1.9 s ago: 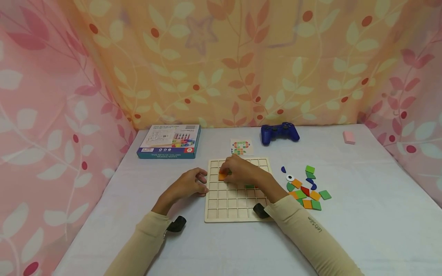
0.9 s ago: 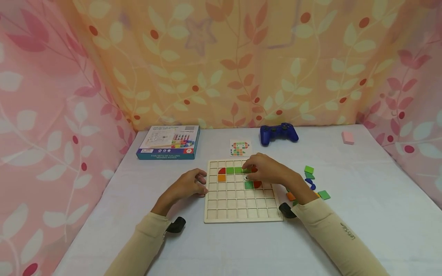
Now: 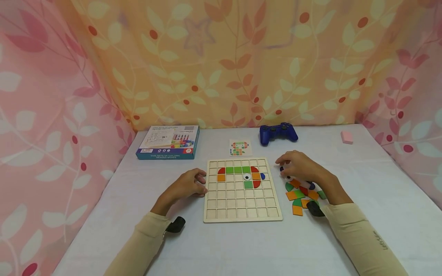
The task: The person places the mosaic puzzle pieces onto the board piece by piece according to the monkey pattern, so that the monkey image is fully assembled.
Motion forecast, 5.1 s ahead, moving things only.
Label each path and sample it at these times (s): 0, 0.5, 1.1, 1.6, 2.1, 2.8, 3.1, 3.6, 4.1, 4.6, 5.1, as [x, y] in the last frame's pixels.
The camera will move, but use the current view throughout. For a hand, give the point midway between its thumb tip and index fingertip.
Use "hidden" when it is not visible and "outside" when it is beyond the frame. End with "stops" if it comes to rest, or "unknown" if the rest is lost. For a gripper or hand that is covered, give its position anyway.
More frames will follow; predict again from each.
blue semicircle tile: [281, 169] [281, 169] [280, 168] [261, 168] [240, 170] [221, 176] [215, 178] stops
right hand: [277, 170] [281, 170] [279, 170] [260, 170] [239, 173] [219, 179] [214, 180] [212, 181] [212, 182] [225, 180] [251, 179]

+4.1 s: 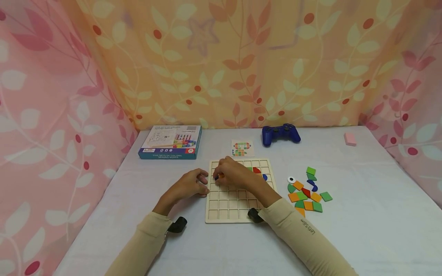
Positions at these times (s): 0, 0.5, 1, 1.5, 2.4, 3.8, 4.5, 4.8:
white round eye tile: hidden hidden hidden hidden [292, 175] [257, 170] [236, 175] [232, 176]
right hand: [214, 183] [227, 181] [253, 180] [277, 176] [288, 176] [256, 172] [234, 177] [230, 179]

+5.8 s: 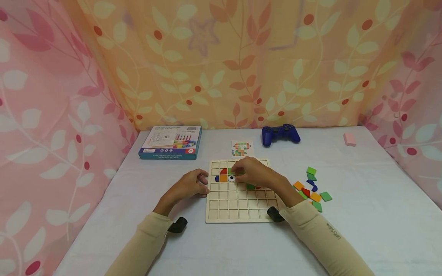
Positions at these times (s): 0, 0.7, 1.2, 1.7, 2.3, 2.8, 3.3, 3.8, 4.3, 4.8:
red quarter-circle tile: [306, 192] [306, 192] [306, 192] [306, 192] [306, 191] [305, 190] [289, 186] [262, 186] [243, 184] [228, 184]
right hand: [232, 178] [261, 178] [284, 181] [297, 187] [305, 194] [304, 193] [286, 190] [261, 189] [241, 187] [227, 187]

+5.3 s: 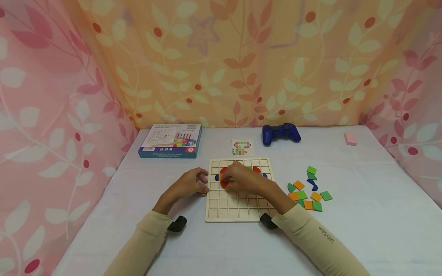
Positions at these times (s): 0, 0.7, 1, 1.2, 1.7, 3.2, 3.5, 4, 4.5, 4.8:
light green square tile: [311, 169] [311, 169] [311, 169] [311, 169] [311, 169] [309, 169] [307, 168] [306, 165] [290, 161] [276, 163]
right hand: [222, 187] [221, 187] [223, 187] [228, 181] [253, 167] [308, 169] [307, 169] [305, 168] [289, 163] [274, 164]

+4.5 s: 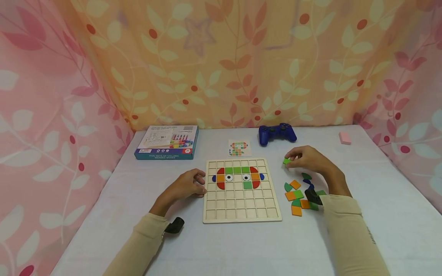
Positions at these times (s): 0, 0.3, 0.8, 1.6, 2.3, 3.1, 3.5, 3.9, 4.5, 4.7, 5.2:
light green square tile: [287, 161] [272, 163] [247, 169] [230, 183] stops
right hand: [285, 163] [270, 164] [246, 171] [229, 186] [228, 188] [235, 183] [253, 183] [276, 184] [293, 184] [296, 185] [298, 187]

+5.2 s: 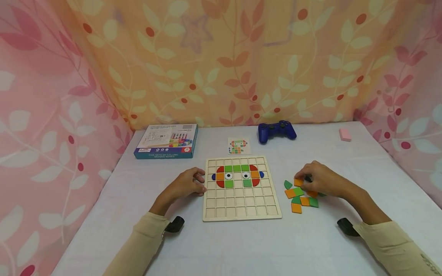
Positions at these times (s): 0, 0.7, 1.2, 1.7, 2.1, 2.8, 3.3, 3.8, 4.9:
orange square tile: [298, 182] [276, 181] [252, 183] [236, 187] [230, 190] stops
right hand: [298, 185] [273, 184] [250, 187] [233, 191] [227, 193] [231, 194] [250, 191] [273, 191] [286, 193]

